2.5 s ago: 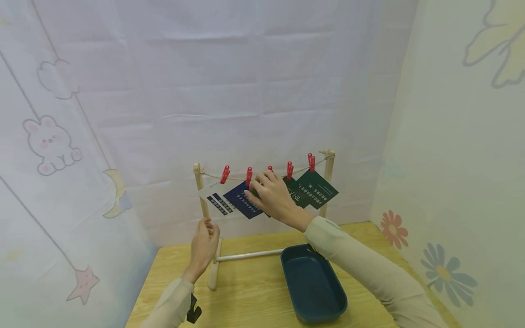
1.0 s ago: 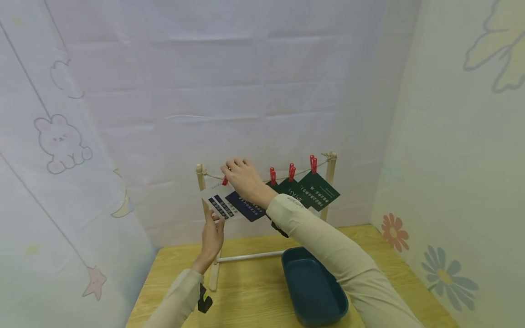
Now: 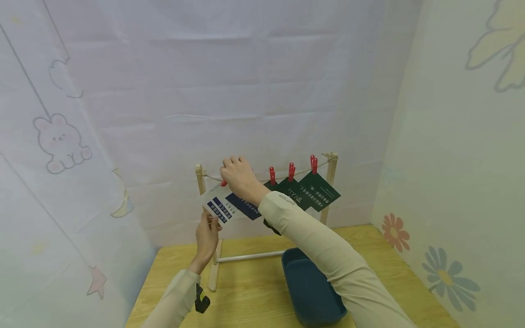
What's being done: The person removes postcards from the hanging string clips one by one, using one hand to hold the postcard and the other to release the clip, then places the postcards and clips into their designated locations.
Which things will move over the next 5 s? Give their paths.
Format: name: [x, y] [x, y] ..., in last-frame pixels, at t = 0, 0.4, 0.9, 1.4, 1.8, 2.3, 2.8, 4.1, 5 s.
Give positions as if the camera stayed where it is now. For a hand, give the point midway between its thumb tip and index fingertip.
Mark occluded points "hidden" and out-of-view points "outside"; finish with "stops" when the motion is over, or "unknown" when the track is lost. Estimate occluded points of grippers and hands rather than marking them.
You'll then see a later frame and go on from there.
white postcard with blue text: [221, 205] [219, 205] [219, 205] [218, 205] [217, 205] [216, 207] [215, 209] [232, 252] [244, 281]
red clothespin: [224, 182] [224, 182] [225, 180] [226, 180] [226, 177] [226, 176] [228, 182] [264, 233] [290, 255]
left hand: [220, 217] [219, 217] [220, 216] [219, 215] [218, 216] [216, 219] [213, 224] [231, 265] [238, 293]
right hand: [232, 178] [231, 176] [233, 174] [233, 173] [235, 170] [238, 170] [241, 179] [273, 232] [299, 256]

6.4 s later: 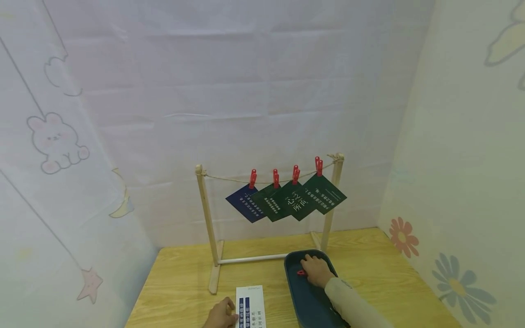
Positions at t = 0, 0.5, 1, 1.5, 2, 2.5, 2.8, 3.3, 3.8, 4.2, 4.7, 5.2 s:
left hand: [241, 316] [240, 311] [241, 307] [243, 303] [249, 291] [246, 272] [247, 264] [246, 249] [243, 231] [245, 226] [247, 221] [248, 218]
right hand: [312, 272] [312, 271] [308, 270] [306, 270] [296, 260] [286, 236] [277, 221] [265, 192] [254, 176] [257, 177] stops

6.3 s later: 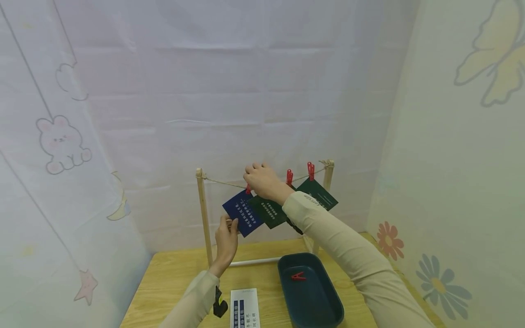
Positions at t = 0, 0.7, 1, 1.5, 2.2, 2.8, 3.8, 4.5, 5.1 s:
navy blue postcard: [244, 213] [243, 212] [244, 211] [243, 212] [242, 213] [241, 216] [242, 218] [240, 224] [238, 235]
red clothespin: [249, 189] [249, 188] [250, 187] [251, 183] [251, 181] [250, 194] [264, 213] [278, 236] [287, 248]
left hand: [240, 220] [240, 219] [242, 220] [241, 220] [241, 222] [238, 224] [238, 228] [237, 233] [234, 243]
right hand: [253, 184] [256, 183] [258, 183] [260, 180] [260, 181] [258, 193] [273, 213] [286, 235] [294, 250]

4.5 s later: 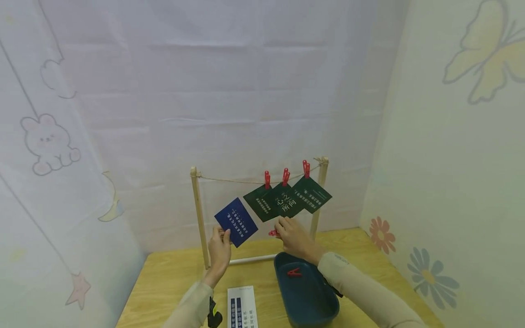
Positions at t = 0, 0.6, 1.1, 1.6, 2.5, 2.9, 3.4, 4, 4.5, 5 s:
navy blue postcard: [236, 222] [234, 233] [234, 242] [237, 254] [241, 291] [243, 301] [243, 305] stops
red clothespin: [274, 233] [283, 245] [286, 258] [291, 268] [293, 279] [293, 281] stops
left hand: [233, 231] [230, 242] [228, 250] [231, 260] [234, 291] [235, 301] [235, 305] [231, 294] [237, 276] [247, 256]
right hand: [282, 233] [290, 247] [293, 259] [300, 268] [303, 282] [302, 282] [301, 279] [301, 264] [300, 246] [289, 225]

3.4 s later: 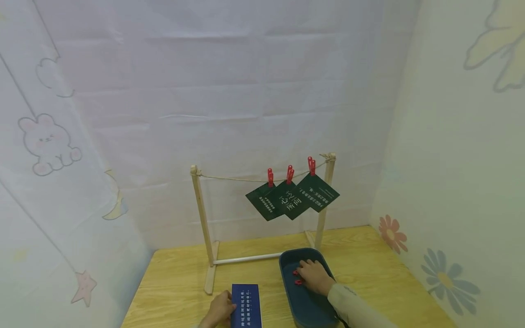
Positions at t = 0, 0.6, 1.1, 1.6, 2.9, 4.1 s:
red clothespin: [270, 178] [270, 178] [270, 178] [270, 178] [270, 184] [270, 188]
left hand: [239, 305] [235, 294] [241, 276] [250, 256] [262, 240] [267, 222]
right hand: [307, 280] [306, 265] [306, 246] [293, 226] [272, 177] [273, 181]

